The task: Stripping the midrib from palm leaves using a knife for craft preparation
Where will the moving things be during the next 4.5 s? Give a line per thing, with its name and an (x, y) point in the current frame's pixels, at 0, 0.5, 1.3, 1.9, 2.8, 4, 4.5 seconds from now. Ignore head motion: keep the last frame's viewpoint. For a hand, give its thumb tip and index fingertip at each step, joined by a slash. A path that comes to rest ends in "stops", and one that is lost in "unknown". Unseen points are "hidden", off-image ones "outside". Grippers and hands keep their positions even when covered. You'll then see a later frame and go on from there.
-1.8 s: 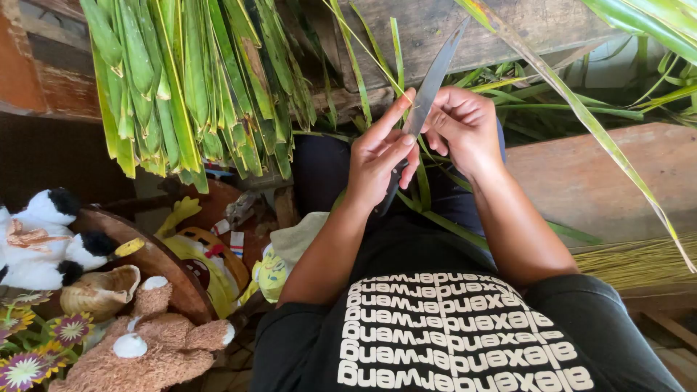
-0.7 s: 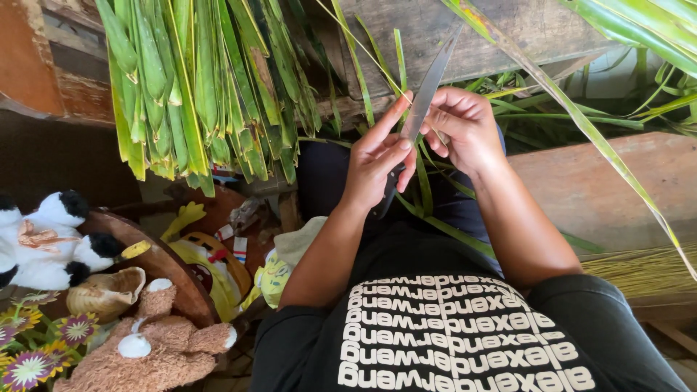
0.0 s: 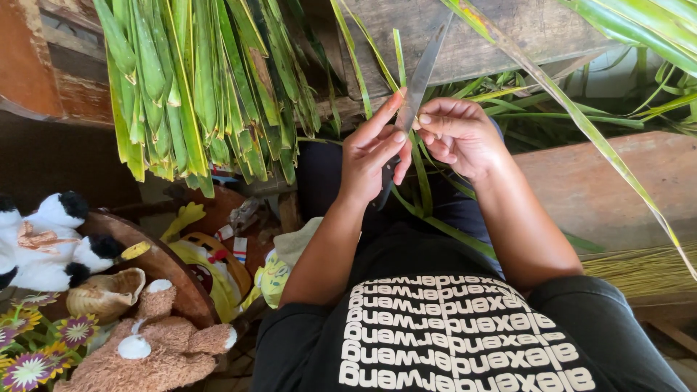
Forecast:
knife with black handle: (409, 112) (392, 98) (357, 95) (425, 129) (418, 125) (402, 115) (409, 120)
thin palm leaf midrib: (388, 74) (382, 81) (339, 86) (376, 78) (353, 76) (347, 76) (344, 82)
left hand: (402, 138)/(395, 91) (388, 130)/(376, 85) (357, 121)/(335, 82) (418, 152)/(412, 102) (410, 149)/(404, 100) (398, 137)/(378, 89) (404, 141)/(397, 98)
right hand: (427, 118)/(418, 117) (426, 128)/(419, 127) (430, 137)/(426, 137) (431, 123)/(428, 131) (424, 120)/(418, 128) (424, 124)/(416, 121) (421, 125)/(415, 122)

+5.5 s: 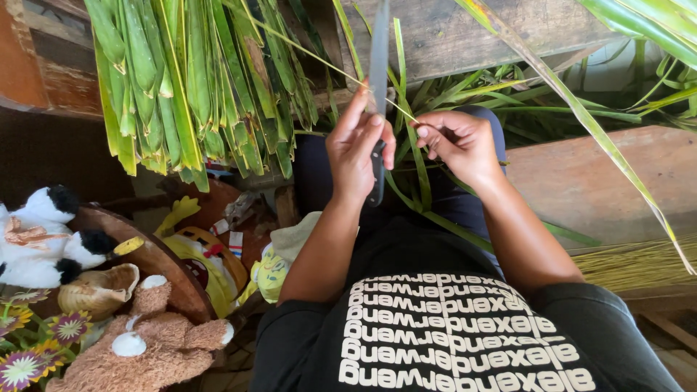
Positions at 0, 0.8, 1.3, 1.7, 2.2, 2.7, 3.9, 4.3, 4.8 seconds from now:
knife with black handle: (377, 96) (397, 101) (382, 96) (392, 95) (360, 93) (359, 92) (436, 120) (407, 110) (390, 112)
thin palm leaf midrib: (343, 73) (362, 74) (374, 85) (383, 86) (382, 94) (389, 91) (372, 92) (363, 84) (347, 85)
left hand: (378, 120)/(362, 80) (396, 126)/(382, 85) (384, 122)/(370, 82) (393, 124)/(380, 82) (368, 118)/(344, 81) (367, 118)/(344, 78) (431, 143)/(421, 95) (406, 133)/(398, 95) (391, 128)/(380, 85)
right hand: (422, 129)/(415, 123) (428, 120)/(423, 116) (439, 130)/(434, 128) (439, 128)/(432, 127) (457, 125)/(450, 123) (447, 131)/(441, 119) (443, 126)/(436, 121) (435, 132)/(430, 135) (429, 145)/(420, 133)

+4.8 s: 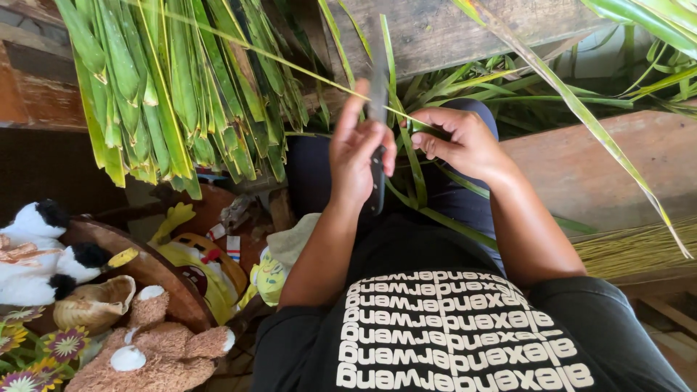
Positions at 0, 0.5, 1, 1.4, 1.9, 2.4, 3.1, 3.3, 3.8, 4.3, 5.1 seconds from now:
knife with black handle: (377, 109) (410, 126) (405, 123) (361, 102) (391, 115) (400, 120) (410, 126) (409, 126) (409, 129) (403, 129) (397, 126)
thin palm leaf midrib: (332, 84) (329, 80) (317, 82) (321, 82) (344, 70) (346, 77) (380, 79) (380, 78) (388, 78) (386, 77) (373, 80)
left hand: (379, 125)/(365, 82) (405, 144)/(402, 101) (400, 141)/(395, 99) (365, 123)/(344, 84) (389, 134)/(377, 92) (395, 137)/(389, 103) (406, 143)/(399, 100) (404, 144)/(399, 102) (401, 148)/(399, 111) (394, 148)/(396, 111) (393, 146)/(382, 114)
right hand: (418, 141)/(409, 128) (416, 130)/(409, 134) (413, 128)/(413, 134) (419, 126)/(414, 124) (422, 122)/(414, 135) (412, 127)/(401, 114) (418, 112)/(419, 129) (419, 114)/(421, 133) (425, 112)/(422, 129) (418, 116)/(415, 131) (408, 121)/(406, 130)

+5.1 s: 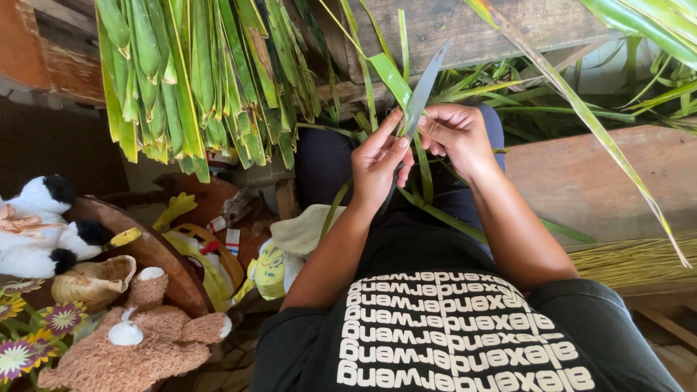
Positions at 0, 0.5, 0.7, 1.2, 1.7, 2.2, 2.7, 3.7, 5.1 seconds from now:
knife with black handle: (411, 122) (413, 120) (412, 121) (384, 112) (356, 112) (423, 146) (424, 145) (416, 151) (369, 124)
thin palm leaf midrib: (390, 76) (394, 78) (395, 80) (387, 105) (407, 106) (405, 101) (397, 105) (388, 112) (386, 104)
left hand: (404, 142)/(397, 110) (407, 138)/(397, 108) (407, 139)/(398, 110) (386, 131)/(375, 102) (361, 113)/(344, 84) (417, 159)/(418, 120) (417, 159)/(418, 120) (414, 161)/(407, 131) (374, 132)/(356, 100)
right hand: (421, 119)/(418, 127) (426, 124)/(421, 127) (424, 126)/(419, 129) (418, 150)/(409, 144) (441, 145)/(433, 147) (439, 134)/(436, 139) (439, 125)/(436, 132) (429, 152)/(429, 160) (432, 145)/(429, 137)

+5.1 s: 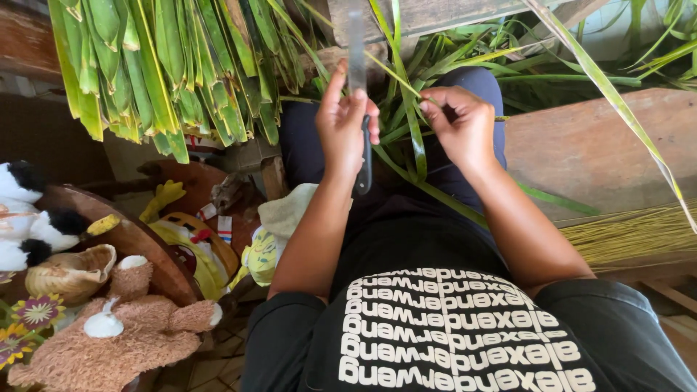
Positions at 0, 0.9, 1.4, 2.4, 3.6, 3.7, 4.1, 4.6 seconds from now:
knife with black handle: (358, 85) (397, 108) (372, 94) (416, 120) (346, 93) (361, 95) (416, 124) (367, 98)
thin palm leaf midrib: (376, 61) (355, 62) (355, 73) (360, 65) (337, 76) (331, 70) (343, 73) (343, 74)
left hand: (364, 94)/(344, 59) (396, 120)/(389, 86) (374, 108)/(359, 78) (409, 140)/(404, 98) (350, 113)/(329, 80) (361, 116)/(339, 77) (413, 142)/(406, 100) (368, 118)/(351, 83)
right hand: (427, 106)/(424, 97) (412, 110)/(411, 104) (418, 117)/(415, 109) (431, 108)/(429, 106) (433, 119)/(432, 114) (434, 117)/(433, 114) (428, 113)/(429, 113) (429, 120)/(427, 116)

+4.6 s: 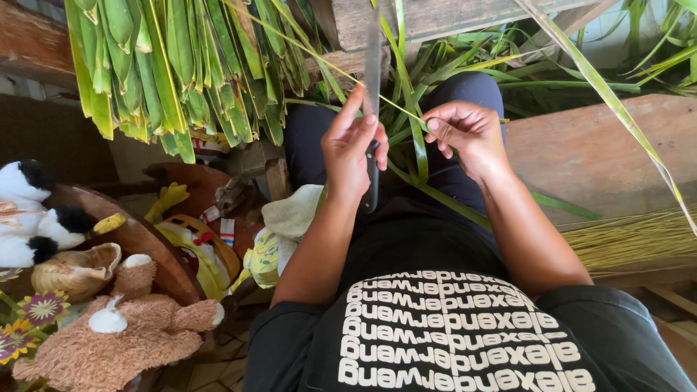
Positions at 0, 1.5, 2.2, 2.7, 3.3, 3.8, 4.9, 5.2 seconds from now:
knife with black handle: (371, 100) (348, 97) (411, 110) (424, 115) (411, 109) (422, 114) (416, 110) (414, 108)
thin palm leaf midrib: (348, 76) (345, 82) (529, 120) (528, 143) (534, 139) (491, 159) (492, 167) (491, 168)
left hand: (372, 120)/(356, 86) (347, 101)/(355, 84) (405, 135)/(398, 86) (418, 134)/(416, 88) (403, 129)/(405, 89) (415, 132)/(388, 72) (411, 125)/(394, 73) (411, 122)/(395, 71)
right hand: (432, 123)/(430, 119) (424, 140)/(421, 137) (441, 117)/(449, 108) (430, 112)/(423, 112) (445, 119)/(438, 107) (435, 116)/(429, 120) stops

